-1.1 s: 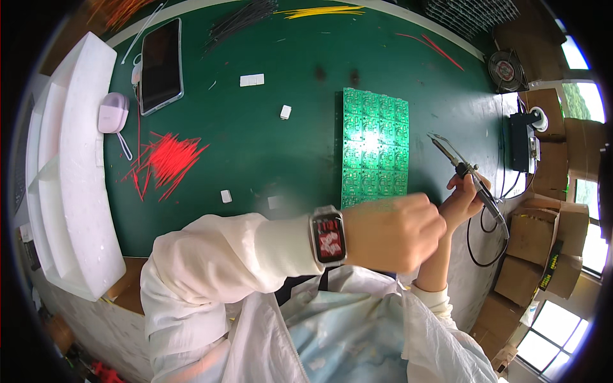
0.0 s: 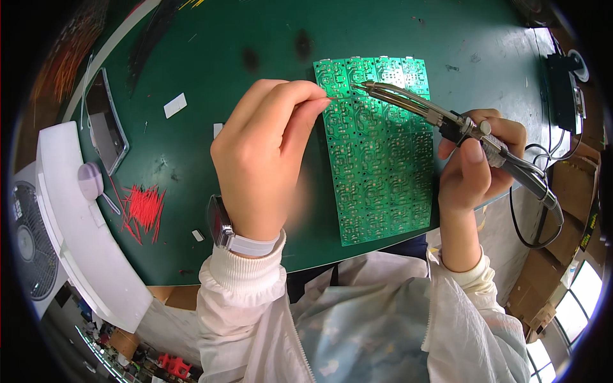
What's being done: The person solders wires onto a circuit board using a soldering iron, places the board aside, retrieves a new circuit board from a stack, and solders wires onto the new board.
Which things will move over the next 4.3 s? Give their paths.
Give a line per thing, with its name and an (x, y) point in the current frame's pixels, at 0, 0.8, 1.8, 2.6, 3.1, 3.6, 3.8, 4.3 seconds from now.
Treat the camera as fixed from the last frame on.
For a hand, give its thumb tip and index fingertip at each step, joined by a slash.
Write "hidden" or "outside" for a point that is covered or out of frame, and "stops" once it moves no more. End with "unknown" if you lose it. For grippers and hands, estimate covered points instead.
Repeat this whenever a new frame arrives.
soldering iron: (465, 129) (446, 129) (446, 133) (456, 136) (469, 140) (456, 154) (455, 155) (460, 161)
short red wire: (327, 99) (304, 104) (309, 100) stops
short red wire: hidden hidden hidden hidden hidden (182, 172) (191, 171) (260, 156)
short red wire: hidden hidden hidden hidden hidden (181, 169) (177, 178) (179, 184)
left hand: (305, 100)/(305, 93) (316, 102)/(312, 94) (317, 102)/(313, 91) (157, 213)/(153, 212) (153, 206)/(148, 202) (175, 181)/(170, 175) (184, 173)/(178, 168) (251, 161)/(246, 149)
right hand: (465, 137)/(480, 122) (444, 138)/(464, 118) (454, 148)/(476, 123) (469, 151)/(485, 126) (485, 158)/(494, 129) (468, 166)/(481, 140) (468, 171)/(485, 144) (470, 175)/(488, 149)

